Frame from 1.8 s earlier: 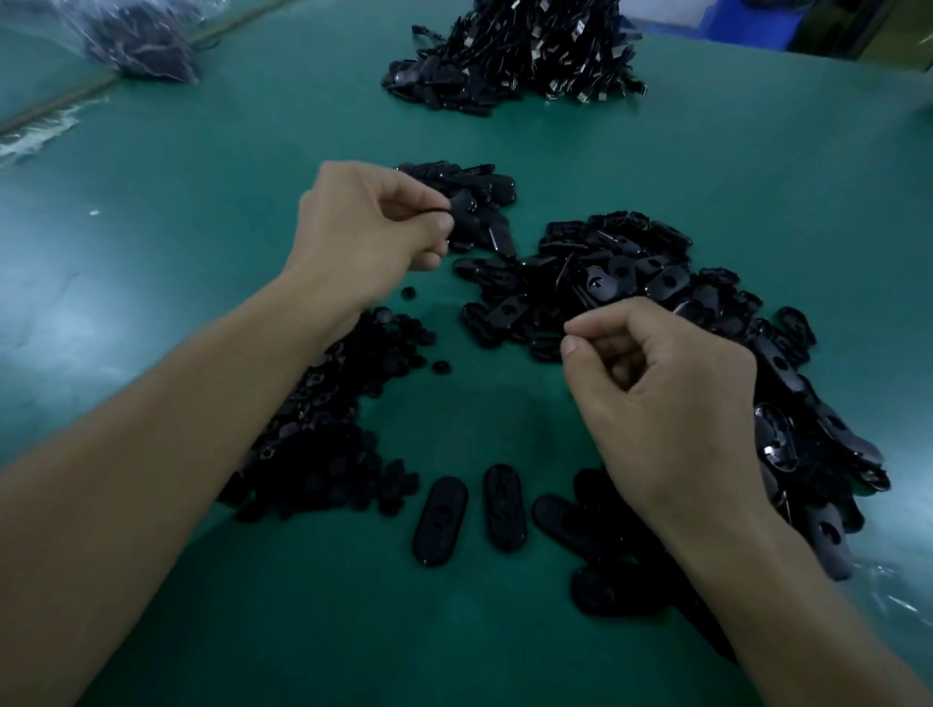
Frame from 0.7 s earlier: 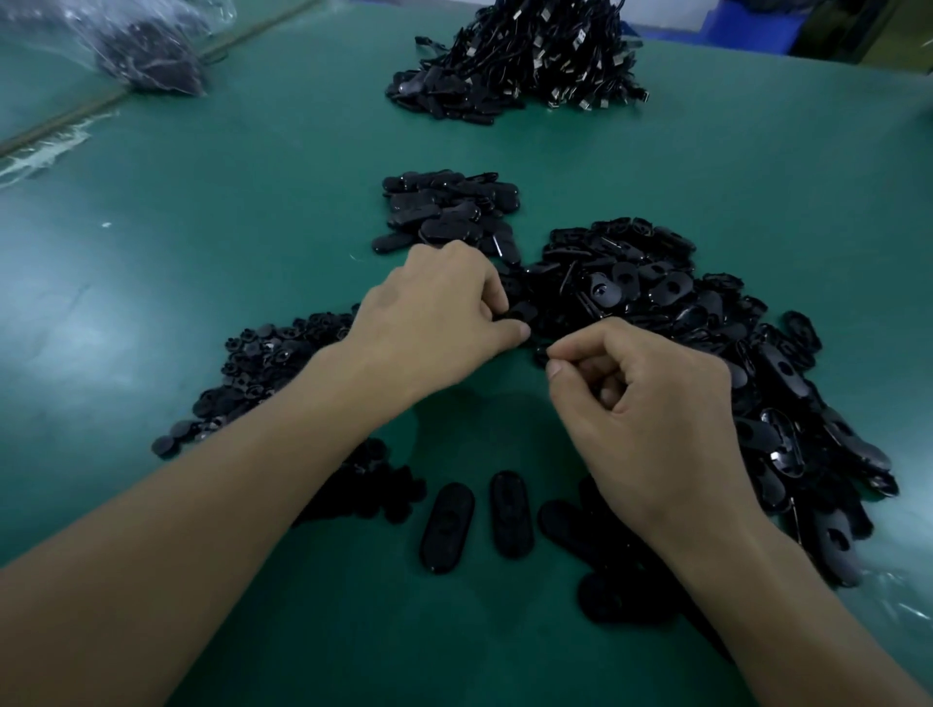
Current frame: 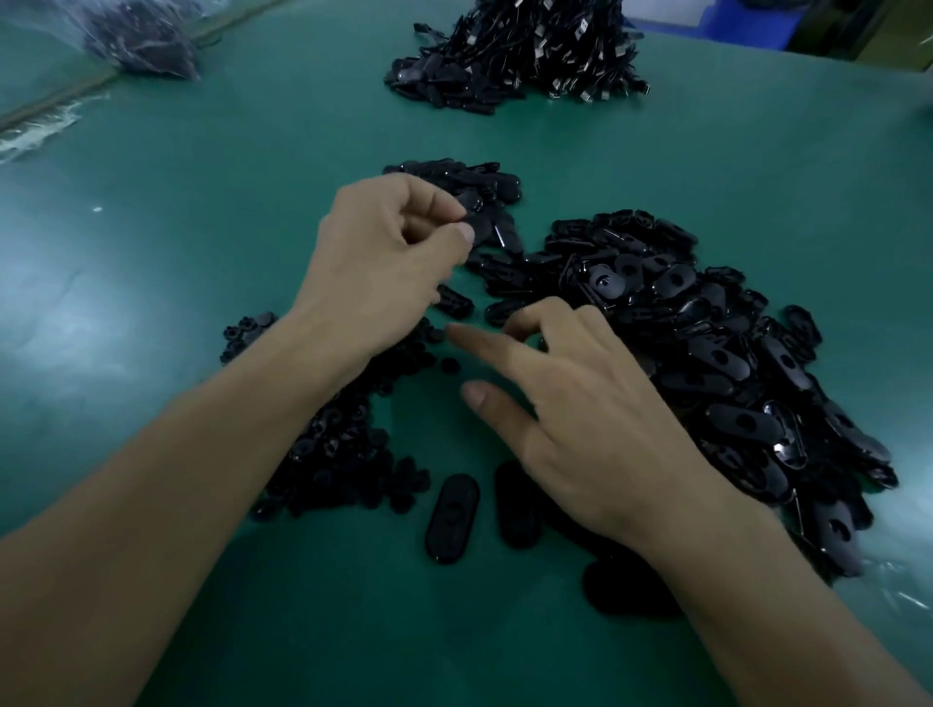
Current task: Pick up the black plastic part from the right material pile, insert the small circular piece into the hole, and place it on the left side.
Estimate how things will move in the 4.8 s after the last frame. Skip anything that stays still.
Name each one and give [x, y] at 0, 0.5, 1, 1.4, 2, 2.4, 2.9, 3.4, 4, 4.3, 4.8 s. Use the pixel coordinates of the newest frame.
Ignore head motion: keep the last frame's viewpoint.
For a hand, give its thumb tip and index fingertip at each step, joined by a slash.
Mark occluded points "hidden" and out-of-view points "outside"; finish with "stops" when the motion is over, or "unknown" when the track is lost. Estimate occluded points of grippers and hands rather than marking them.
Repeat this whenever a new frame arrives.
black oval plastic part: [469, 226] [504, 276] [524, 290] [550, 306] [564, 317] [562, 305] [578, 315] [584, 312] [578, 321] [562, 323] [540, 325]
small black round piece: [450, 364] [503, 386] [577, 313] [584, 303] [583, 300] hidden hidden hidden hidden hidden hidden
left hand: [470, 224]/[464, 222] [505, 286]/[505, 262] [520, 319]/[521, 280] [537, 333]/[535, 299] [563, 345]/[573, 297] [550, 289]/[555, 292] [560, 303]/[568, 301] [567, 305]/[573, 298] [563, 315]/[574, 305] [563, 346]/[575, 315] [546, 337]/[552, 315]
right hand: [470, 382]/[451, 319] [510, 378]/[507, 387] [592, 314]/[573, 301] [590, 304]/[586, 292] [585, 302]/[584, 296] [576, 311]/[581, 306] [589, 309]/[637, 312] [591, 312]/[650, 319] [580, 325]/[638, 334] [575, 332]/[654, 347] [561, 346]/[594, 367]

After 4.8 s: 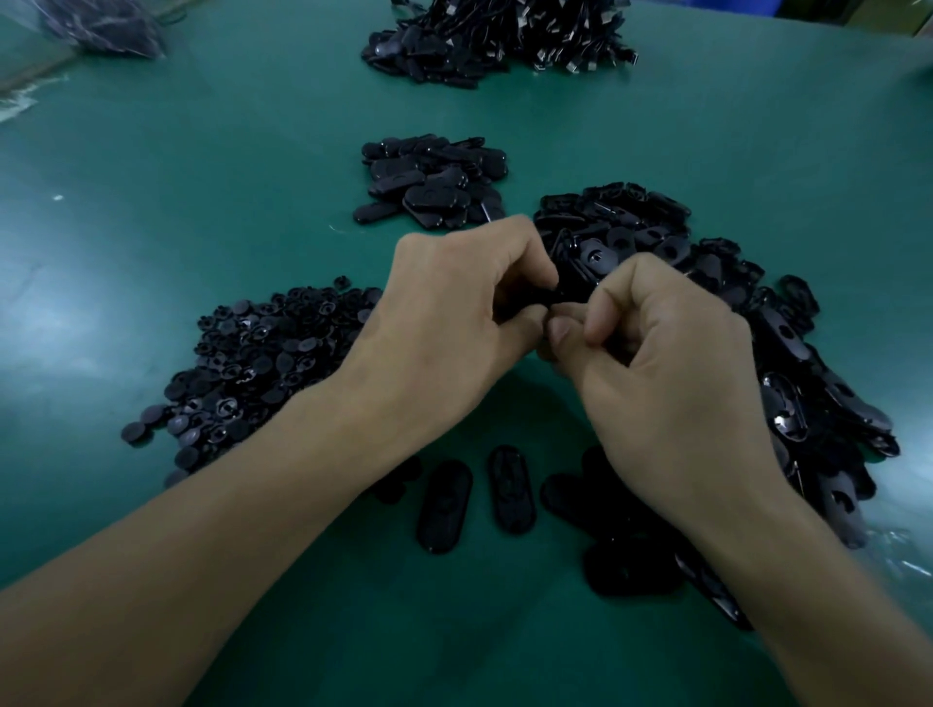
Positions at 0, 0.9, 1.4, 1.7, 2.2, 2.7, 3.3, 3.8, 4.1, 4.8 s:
black oval plastic part: [531, 297] [554, 289] [554, 291] [556, 292] [470, 195] [405, 156] hidden hidden hidden hidden
black oval plastic part: hidden hidden hidden hidden [436, 276] [436, 276] [419, 267] [440, 262] [512, 336] [510, 317]
left hand: [538, 312]/[543, 288] [552, 312]/[560, 275] [554, 309]/[560, 280] [552, 307]/[557, 282] [468, 205]/[461, 184] [423, 150]/[413, 145] [465, 270]/[464, 270] [476, 220]/[459, 259] [547, 295]/[529, 343] [555, 283]/[546, 341]
right hand: [554, 321]/[589, 340] [561, 303]/[570, 281] [563, 309]/[568, 289] [562, 305]/[567, 293] [579, 303]/[566, 285] [559, 324]/[545, 322] [555, 323]/[543, 323] [551, 326]/[537, 318] [519, 334]/[500, 278] [529, 312]/[534, 291]

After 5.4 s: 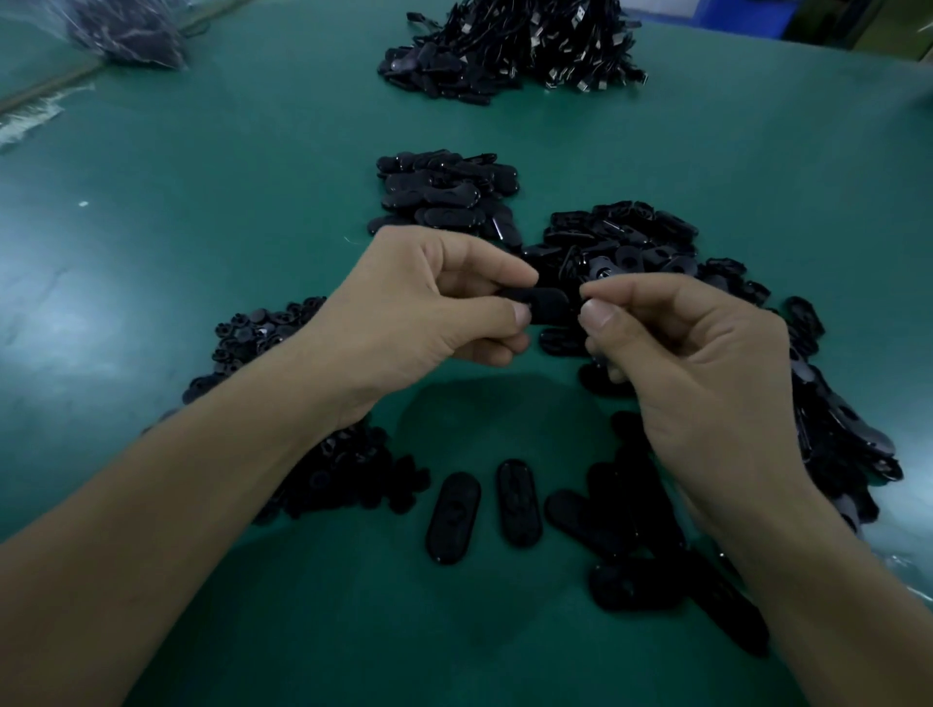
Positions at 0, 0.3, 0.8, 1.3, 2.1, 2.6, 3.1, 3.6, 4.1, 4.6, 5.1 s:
black oval plastic part: [539, 305] [548, 292] [551, 293] [554, 296] [565, 294] [553, 316] [550, 302] [567, 312] [573, 313] [575, 321] [532, 330]
left hand: [524, 319]/[534, 290] [516, 301]/[536, 276] [518, 300]/[536, 276] [526, 310]/[537, 283] [547, 325]/[572, 281] [544, 318]/[569, 293] [534, 273]/[543, 274] [557, 294]/[556, 288] [572, 320]/[574, 306] [569, 315]/[577, 301] [546, 337]/[570, 319]
right hand: [585, 306]/[581, 294] [585, 307]/[591, 290] [596, 300]/[600, 276] [582, 306]/[587, 288] [588, 303]/[592, 291] [590, 300]/[600, 285] [579, 308]/[590, 294] [576, 305]/[618, 311] [576, 324]/[637, 330] [569, 325]/[628, 331] [559, 331]/[607, 357]

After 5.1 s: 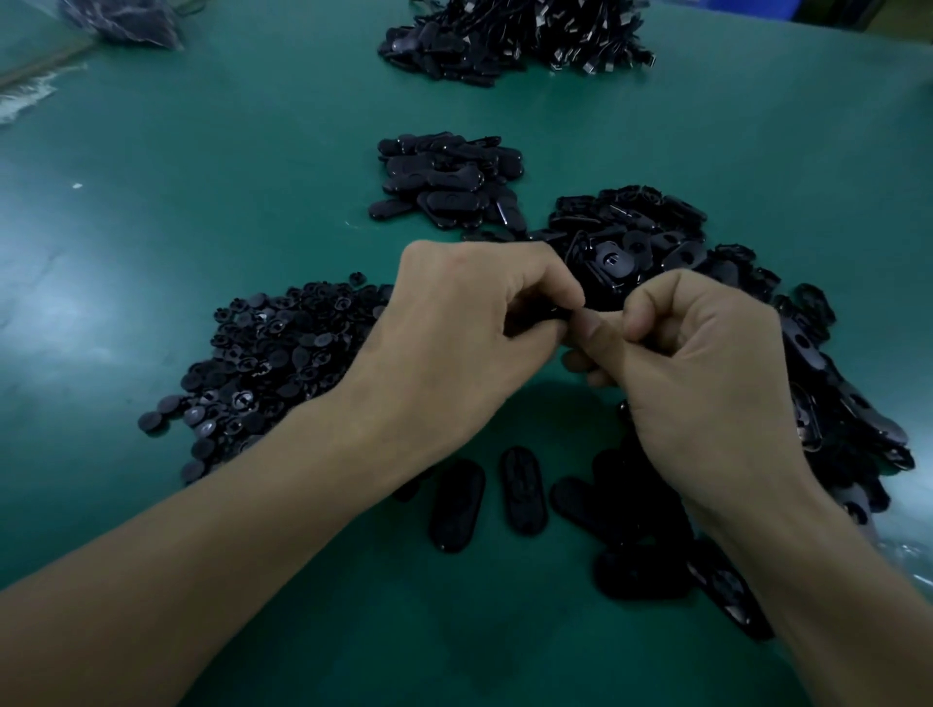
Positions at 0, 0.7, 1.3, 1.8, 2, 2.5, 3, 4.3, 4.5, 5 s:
black oval plastic part: [539, 311] [556, 294] [560, 310] [555, 310] [541, 273] [446, 178] hidden hidden hidden hidden
black oval plastic part: hidden hidden hidden hidden hidden [512, 256] [511, 250] [562, 290] [512, 231] [440, 193]
left hand: [552, 320]/[577, 302] [555, 314]/[564, 281] [553, 329]/[565, 305] [550, 323]/[564, 302] [528, 275]/[537, 253] [444, 181]/[430, 168] [522, 250]/[497, 234] [541, 290]/[561, 266] [506, 245]/[523, 223] [447, 193]/[441, 169]
right hand: [566, 314]/[617, 339] [569, 308]/[574, 292] [567, 326]/[577, 321] [565, 324]/[569, 307] [585, 310]/[577, 268] [581, 318]/[567, 318] [577, 321]/[563, 320] [581, 291]/[595, 248] [576, 302]/[568, 256] [440, 377]/[424, 315]

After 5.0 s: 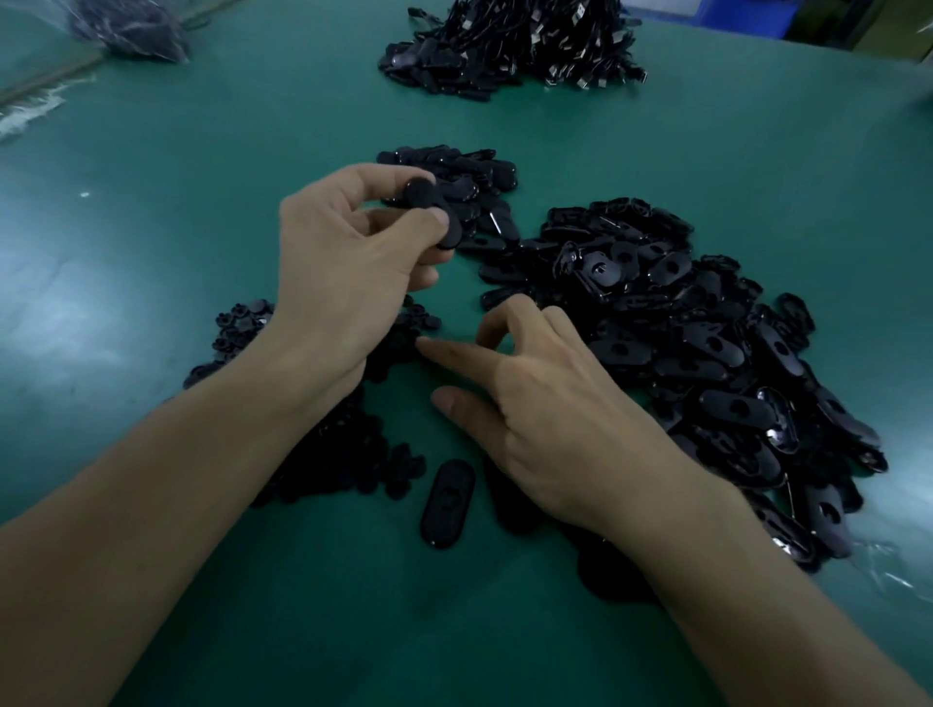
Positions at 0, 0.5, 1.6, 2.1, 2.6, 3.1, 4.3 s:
black oval plastic part: [433, 213] [465, 242] [541, 297] [550, 307] [549, 318] [521, 323] [553, 324]
small black round piece: [418, 346] [499, 371] [565, 294] [564, 299] hidden hidden hidden
left hand: [441, 210]/[436, 187] [473, 242]/[459, 204] [527, 318]/[552, 284] [541, 327]/[563, 293] [554, 344]/[573, 303] [535, 342]/[556, 324] [539, 341]/[549, 321]
right hand: [434, 385]/[420, 325] [504, 356]/[508, 378] [568, 298]/[568, 283] [560, 301]/[562, 295] [557, 318]/[565, 309] [549, 329]/[549, 314] [557, 335]/[566, 330]

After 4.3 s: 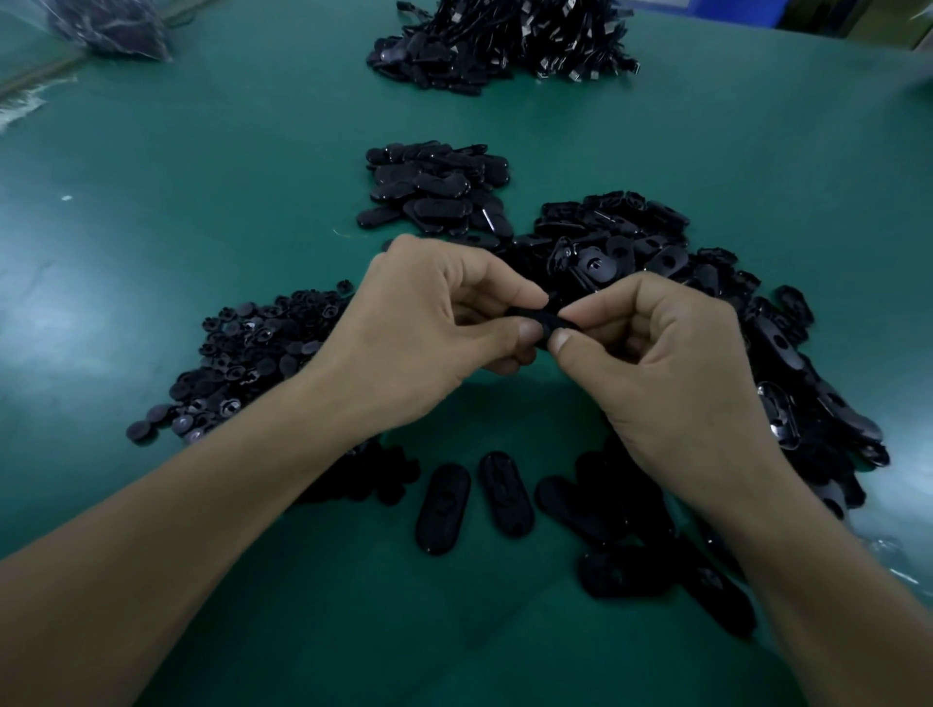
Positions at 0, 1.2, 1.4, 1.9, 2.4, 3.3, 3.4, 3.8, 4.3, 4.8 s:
black oval plastic part: [544, 319] [419, 170] [417, 172] hidden hidden hidden hidden hidden hidden hidden
black oval plastic part: hidden [478, 237] [478, 237] [478, 237] [529, 238] [543, 291] [542, 291] [482, 228] [418, 192] [438, 201]
left hand: [532, 338]/[541, 317] [403, 164]/[417, 153] [415, 174]/[412, 156] [469, 237]/[478, 223] [520, 202]/[520, 211] [508, 283]/[519, 277] [506, 283]/[520, 280] [457, 234]/[478, 223] [402, 189]/[407, 192] [422, 200]/[428, 199]
right hand: [549, 330]/[559, 326] [560, 334]/[551, 337] [557, 336]/[546, 336] [553, 338]/[542, 338] [594, 269]/[572, 245] [565, 295]/[581, 279] [565, 296]/[589, 284] [529, 315]/[526, 287] [409, 341]/[408, 296] [441, 321]/[432, 320]

